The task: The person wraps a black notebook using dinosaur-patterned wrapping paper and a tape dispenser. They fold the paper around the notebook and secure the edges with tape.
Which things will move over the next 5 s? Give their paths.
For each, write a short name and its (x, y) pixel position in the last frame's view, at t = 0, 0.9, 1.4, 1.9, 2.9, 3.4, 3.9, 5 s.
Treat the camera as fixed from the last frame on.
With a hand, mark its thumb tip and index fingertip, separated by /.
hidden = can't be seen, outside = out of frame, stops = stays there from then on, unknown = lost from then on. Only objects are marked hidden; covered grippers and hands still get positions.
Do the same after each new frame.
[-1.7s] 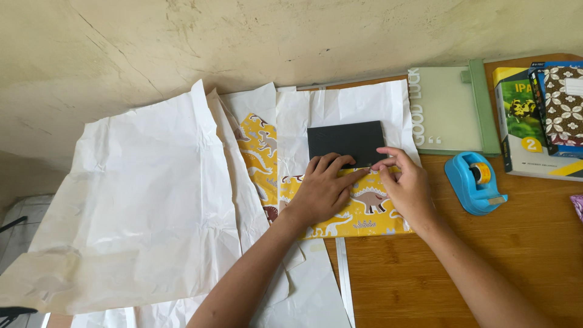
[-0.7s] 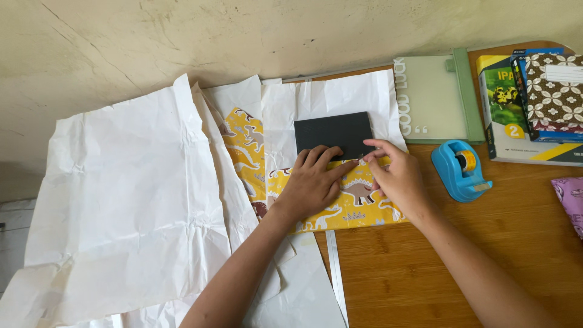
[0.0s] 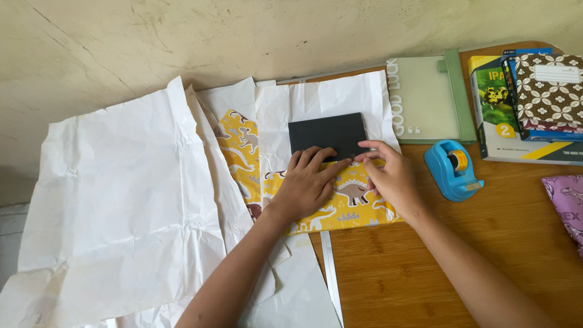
right hand: (366, 162)/(361, 145) (367, 159)/(363, 143) (367, 158)/(363, 143) (362, 162)/(356, 147) (365, 166)/(359, 146) (367, 169)/(353, 157) (357, 171)/(349, 164) (354, 173)/(347, 167)

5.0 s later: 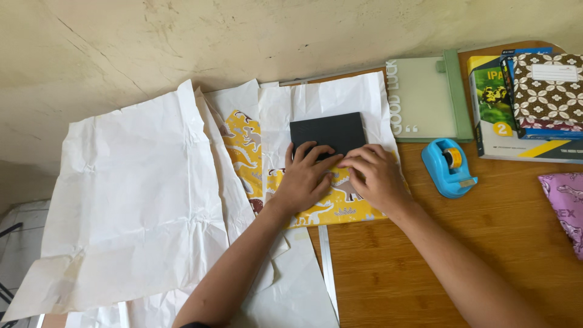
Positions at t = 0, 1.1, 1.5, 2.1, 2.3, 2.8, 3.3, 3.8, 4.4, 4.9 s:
blue tape dispenser: (448, 168) (448, 168) (448, 168) (448, 168) (448, 168) (448, 168) (448, 168) (448, 168) (451, 167) (428, 162)
left hand: (329, 178)/(340, 156) (329, 178)/(340, 157) (327, 175)/(335, 157) (325, 174)/(335, 158) (325, 174)/(335, 165) (326, 173)/(327, 169) (326, 173)/(327, 167) (325, 174)/(326, 167) (326, 173)/(329, 164) (337, 178)/(339, 166)
right hand: (350, 170)/(344, 165) (351, 168)/(344, 166) (352, 169)/(345, 162) (360, 164)/(353, 156) (362, 161)/(354, 147) (361, 164)/(352, 152) (356, 167)/(349, 165) (359, 165)/(349, 158) (439, 177)/(480, 136) (424, 167)/(452, 133)

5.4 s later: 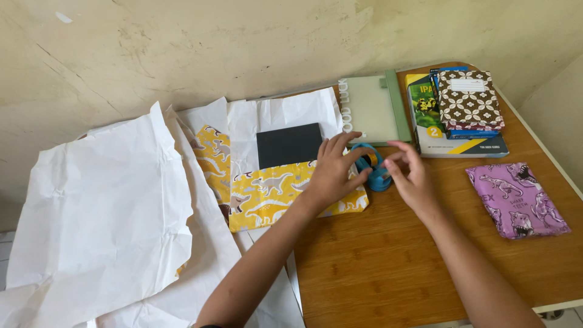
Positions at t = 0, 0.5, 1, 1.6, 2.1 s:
left hand: (368, 171)/(371, 150) (366, 180)/(376, 162) stops

